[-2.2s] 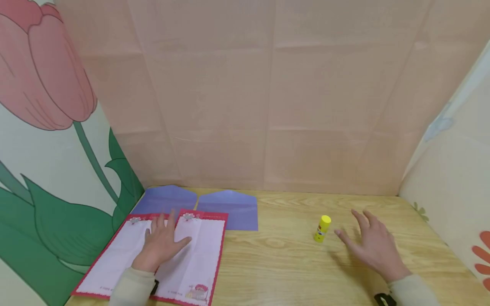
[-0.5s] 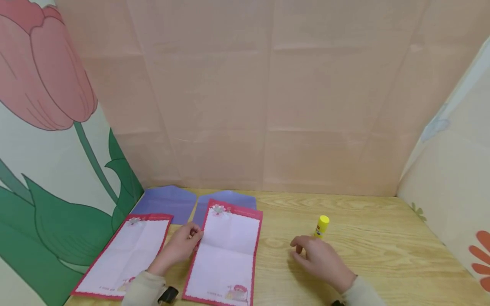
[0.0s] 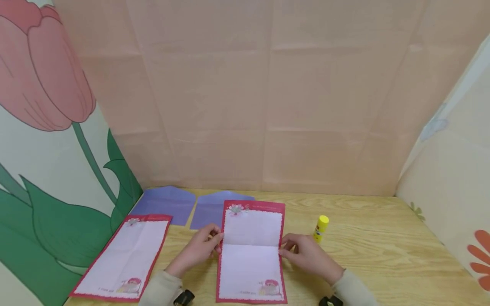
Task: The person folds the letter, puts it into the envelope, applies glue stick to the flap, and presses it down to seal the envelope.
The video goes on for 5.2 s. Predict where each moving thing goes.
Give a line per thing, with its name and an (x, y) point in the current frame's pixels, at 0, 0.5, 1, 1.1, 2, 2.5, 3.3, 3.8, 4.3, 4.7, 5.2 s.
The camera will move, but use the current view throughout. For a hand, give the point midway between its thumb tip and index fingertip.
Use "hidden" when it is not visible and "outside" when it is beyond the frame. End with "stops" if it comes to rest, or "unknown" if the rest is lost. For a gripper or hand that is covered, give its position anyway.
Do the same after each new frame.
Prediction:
red-bordered letter paper: (251, 249) (255, 247) (258, 242) (259, 241) (259, 263) (258, 264) (260, 259) (256, 256) (255, 260) (260, 266) (261, 261)
left hand: (232, 236) (235, 235) (238, 238) (239, 235) (238, 237) (243, 237) (259, 242) (258, 237) (261, 243) (271, 245) (271, 241)
right hand: (288, 250) (292, 246) (296, 238) (296, 237) (296, 240) (292, 241) (287, 238) (285, 239) (280, 237) (273, 240) (275, 237)

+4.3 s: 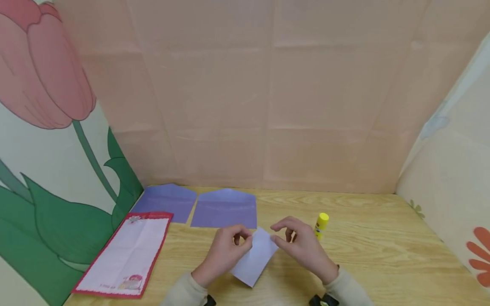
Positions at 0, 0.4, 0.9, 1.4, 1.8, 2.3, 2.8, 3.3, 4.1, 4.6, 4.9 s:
red-bordered letter paper: (256, 258) (260, 263) (261, 258) (267, 243) (260, 237) (263, 241) (266, 251) (269, 246) (269, 250) (271, 249) (271, 245)
purple envelope: (225, 209) (225, 209) (225, 209) (225, 209) (225, 209) (225, 209) (225, 209) (225, 209) (231, 217) (239, 233) (243, 239)
left hand: (262, 240) (271, 242) (272, 239) (259, 236) (252, 229) (250, 230) (254, 237) (240, 230) (235, 243) (245, 263) (251, 273)
right hand: (280, 235) (273, 238) (275, 235) (289, 223) (289, 230) (292, 237) (289, 237) (294, 234) (294, 238) (295, 237) (296, 232)

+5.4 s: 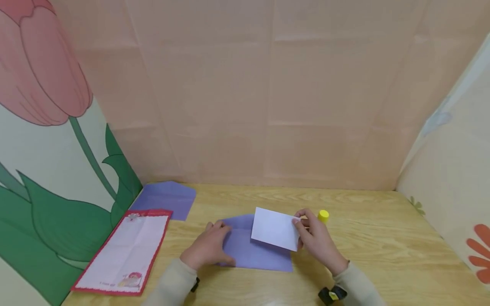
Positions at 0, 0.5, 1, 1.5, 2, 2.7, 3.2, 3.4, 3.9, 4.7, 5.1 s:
red-bordered letter paper: (275, 229) (274, 227) (271, 218) (266, 212) (261, 221) (258, 232) (264, 228) (270, 219) (276, 206) (272, 221) (273, 214)
purple envelope: (254, 246) (255, 245) (256, 245) (260, 249) (261, 252) (261, 251) (263, 247) (264, 235) (263, 218) (259, 222) (259, 220)
left hand: (244, 247) (242, 251) (243, 249) (245, 249) (246, 249) (246, 249) (247, 242) (244, 230) (245, 221) (246, 226) (247, 226)
right hand: (302, 221) (302, 220) (301, 219) (296, 219) (291, 223) (285, 236) (289, 235) (293, 228) (297, 221) (287, 229) (290, 225)

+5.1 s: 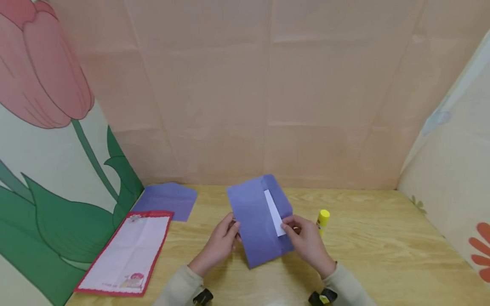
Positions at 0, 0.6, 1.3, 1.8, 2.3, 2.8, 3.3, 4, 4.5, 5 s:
red-bordered letter paper: (274, 214) (279, 224) hidden hidden hidden hidden hidden hidden hidden hidden
purple envelope: (260, 220) (264, 220) (266, 223) (268, 227) (268, 229) (268, 235) (262, 233) (263, 233) (268, 228) (268, 227)
left hand: (248, 227) (250, 227) (253, 229) (254, 230) (254, 232) (245, 220) (238, 225) (239, 242) (246, 251) (250, 253)
right hand: (291, 225) (287, 226) (287, 223) (288, 227) (286, 227) (286, 229) (285, 232) (289, 252) (292, 248) (293, 246)

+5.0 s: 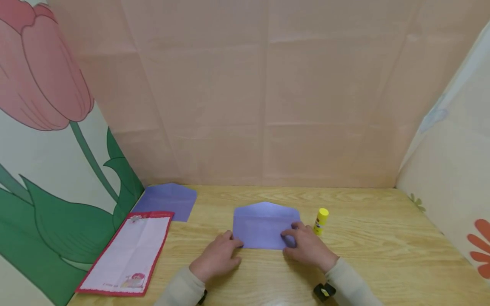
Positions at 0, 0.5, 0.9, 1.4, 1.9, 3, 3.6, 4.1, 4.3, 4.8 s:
yellow glue stick: (320, 224) (320, 224) (320, 224) (320, 223) (320, 224) (271, 238) (267, 246) (265, 245) (266, 245) (273, 233)
yellow glue stick cap: (323, 213) (323, 213) (323, 213) (323, 213) (323, 213) (265, 226) (259, 230) (257, 230) (255, 228) (246, 234)
left hand: (250, 252) (251, 253) (251, 252) (251, 253) (251, 251) (273, 230) (271, 232) (269, 233) (267, 231) (258, 239)
right hand: (292, 245) (303, 227) (328, 207) (331, 218) (327, 225) (278, 244) (271, 248) (272, 249) (272, 248) (278, 238)

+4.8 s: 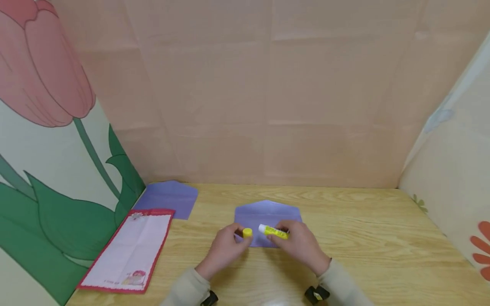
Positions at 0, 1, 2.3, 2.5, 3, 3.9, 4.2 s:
yellow glue stick: (274, 232) (270, 222) (251, 211) (246, 207) (238, 209) (250, 213) (258, 213)
yellow glue stick cap: (247, 233) (221, 236) (213, 237) stops
left hand: (259, 238) (230, 242) (260, 256) stops
right hand: (279, 237) (276, 225) (257, 214) (251, 210) (245, 213) (256, 216) (264, 216)

